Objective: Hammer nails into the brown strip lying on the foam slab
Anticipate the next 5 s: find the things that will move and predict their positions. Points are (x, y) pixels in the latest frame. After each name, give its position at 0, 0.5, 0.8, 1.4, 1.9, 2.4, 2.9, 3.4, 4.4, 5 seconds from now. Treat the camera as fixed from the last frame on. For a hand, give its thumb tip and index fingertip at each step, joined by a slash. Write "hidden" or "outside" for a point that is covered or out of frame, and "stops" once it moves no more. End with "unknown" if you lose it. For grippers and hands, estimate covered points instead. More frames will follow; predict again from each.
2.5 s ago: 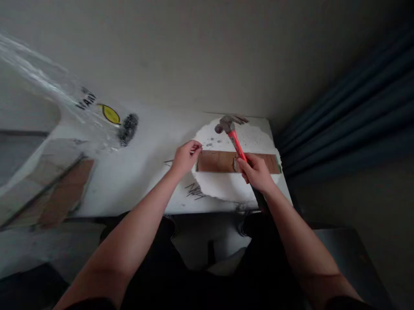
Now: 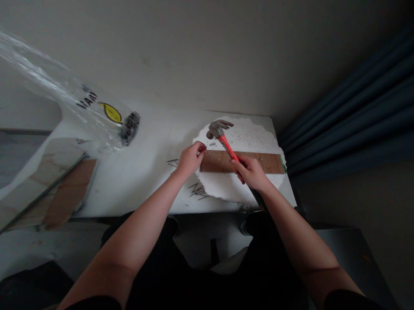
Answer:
claw hammer with red and black handle: (234, 157) (231, 158) (231, 159) (230, 161) (228, 163) (229, 161) (228, 162) stops
left hand: (205, 152)/(206, 150) (204, 152)/(202, 145) stops
right hand: (231, 160)/(236, 170) (228, 164)/(233, 173) (227, 164)/(231, 173) (227, 166)/(231, 174) (226, 168)/(230, 176) stops

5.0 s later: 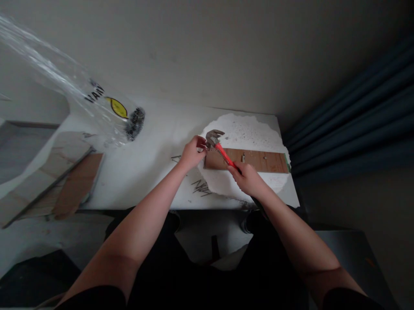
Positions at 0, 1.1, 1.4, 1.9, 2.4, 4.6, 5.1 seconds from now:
left hand: (206, 151)/(206, 143) (201, 149)/(205, 143) (201, 149)/(206, 144) (200, 149)/(205, 142) (181, 139)/(182, 133) unknown

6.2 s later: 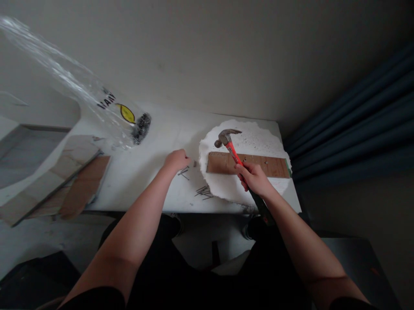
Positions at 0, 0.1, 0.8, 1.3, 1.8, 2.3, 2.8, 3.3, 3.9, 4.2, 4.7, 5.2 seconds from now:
thin metal nail: (188, 158) (190, 150) (213, 150) stops
left hand: (191, 161)/(189, 161) (191, 152)/(190, 152) (212, 152)/(212, 151) (212, 153)/(213, 151) (213, 154)/(213, 147) stops

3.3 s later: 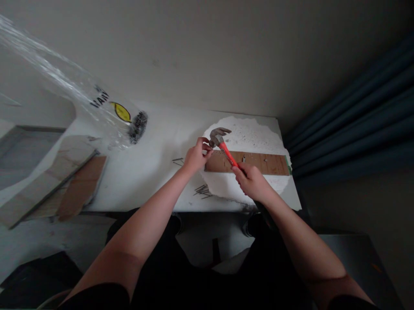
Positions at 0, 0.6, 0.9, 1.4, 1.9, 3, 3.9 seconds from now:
left hand: (211, 152)/(208, 143) (211, 153)/(207, 142) (211, 153)/(207, 142) (211, 154)/(208, 142) (211, 154)/(208, 143) (203, 152)/(206, 141) (191, 172)/(190, 171)

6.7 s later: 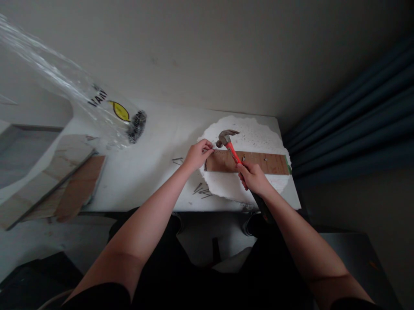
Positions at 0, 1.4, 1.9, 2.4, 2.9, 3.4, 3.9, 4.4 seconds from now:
left hand: (213, 151)/(212, 149) (214, 152)/(212, 140) stops

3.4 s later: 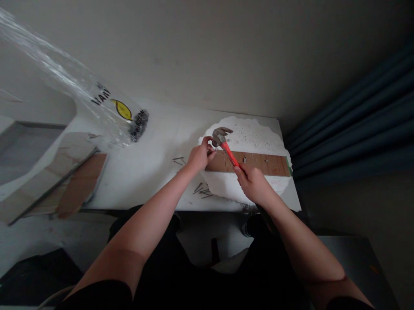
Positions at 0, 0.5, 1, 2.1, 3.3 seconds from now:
left hand: (214, 153)/(213, 141) (213, 154)/(214, 141) (208, 153)/(211, 140) (208, 153)/(211, 147) (213, 155)/(212, 153)

